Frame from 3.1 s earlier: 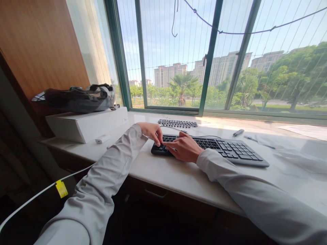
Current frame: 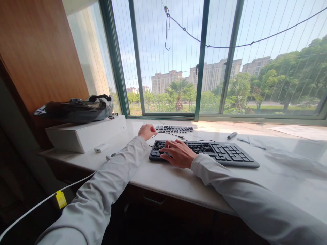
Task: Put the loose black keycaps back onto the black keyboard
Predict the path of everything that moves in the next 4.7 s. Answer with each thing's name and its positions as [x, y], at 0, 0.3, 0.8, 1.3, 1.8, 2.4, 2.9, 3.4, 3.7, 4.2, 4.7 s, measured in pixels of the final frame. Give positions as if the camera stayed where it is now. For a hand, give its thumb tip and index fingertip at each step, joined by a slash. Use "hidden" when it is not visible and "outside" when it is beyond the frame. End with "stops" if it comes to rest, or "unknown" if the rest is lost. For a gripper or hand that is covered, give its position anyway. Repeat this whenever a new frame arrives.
right hand: [161, 156]/[160, 151] [162, 156]/[159, 151] [162, 156]/[158, 151] [162, 156]/[158, 149] [162, 156]/[159, 151] [172, 146]/[177, 148] [172, 146]/[176, 147] [190, 141]/[190, 140] stops

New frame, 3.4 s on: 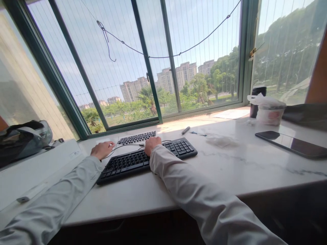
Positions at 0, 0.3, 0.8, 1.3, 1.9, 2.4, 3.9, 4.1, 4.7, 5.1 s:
black keycap: hidden hidden hidden [120, 139] [120, 158] [116, 168] stops
left hand: [116, 144]/[115, 146] [123, 142]/[123, 141] [123, 144]/[123, 144] [123, 140]/[122, 140] [117, 160]/[123, 157] [114, 170]/[119, 166] [114, 170]/[120, 166] [115, 170]/[120, 166] [113, 172]/[116, 166] [113, 173]/[115, 165]
right hand: [146, 148]/[148, 147] [149, 147]/[150, 146] [148, 147]/[149, 147] [148, 147]/[150, 147] [131, 152]/[138, 154] [121, 161]/[129, 161] [119, 169]/[119, 169] [120, 169]/[120, 169] [118, 168]/[124, 169] [117, 168]/[126, 169]

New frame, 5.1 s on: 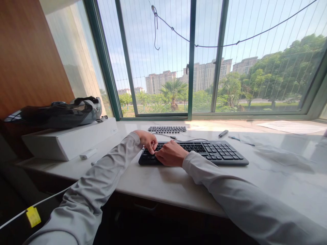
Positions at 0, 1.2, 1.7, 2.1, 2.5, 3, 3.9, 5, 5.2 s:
black keycap: hidden hidden hidden hidden hidden [154, 124] [159, 148] [158, 154] [158, 153]
left hand: [151, 157]/[152, 150] [156, 138]/[153, 135] [151, 129]/[149, 131] [153, 130]/[152, 131] [157, 131]/[158, 130] [156, 125]/[153, 124] [157, 149]/[160, 148] [158, 155]/[158, 153] [157, 155]/[158, 152]
right hand: [158, 154]/[164, 157] [159, 154]/[158, 150] [158, 152]/[163, 153] [164, 147]/[168, 151] [166, 146]/[169, 149] [166, 146]/[170, 149] [166, 146]/[170, 148] [164, 152]/[166, 153] [164, 153]/[164, 153]

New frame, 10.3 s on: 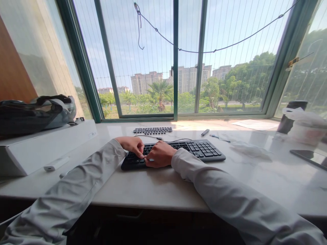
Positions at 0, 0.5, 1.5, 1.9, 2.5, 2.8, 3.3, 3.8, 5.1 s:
black keycap: hidden hidden hidden hidden hidden hidden hidden [152, 135] [151, 149]
black keyboard cable: [145, 136] [145, 136] [142, 137] [131, 140] [138, 139] [138, 139] [138, 139] [138, 139] hidden
left hand: [143, 159]/[140, 155] [144, 136]/[138, 137] [140, 144]/[139, 144] [128, 152]/[126, 150] [135, 138]/[134, 136] [143, 133]/[143, 130] [145, 135]/[145, 133] [153, 137]/[152, 135] [149, 151]/[149, 148]
right hand: [147, 159]/[151, 159] [146, 157]/[150, 160] [149, 154]/[153, 154] [148, 155]/[153, 155] [148, 154]/[153, 155] [150, 151]/[155, 152] [152, 149]/[156, 151] [155, 146]/[160, 148] [153, 150]/[153, 144]

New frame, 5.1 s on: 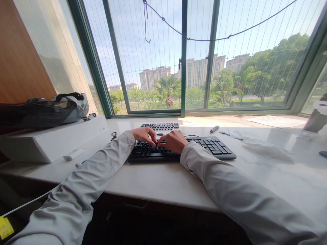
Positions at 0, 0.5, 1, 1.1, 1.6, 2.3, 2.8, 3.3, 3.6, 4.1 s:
black keycap: [156, 144] [155, 145] [153, 149] [153, 149] [153, 150] stops
left hand: [155, 147]/[155, 144] [154, 145]/[155, 144] [153, 148]/[153, 149] [152, 149]/[152, 149] [152, 150]/[152, 150] [153, 152]/[151, 150] stops
right hand: [158, 145]/[159, 139] [157, 146]/[157, 142] [154, 151]/[155, 148] stops

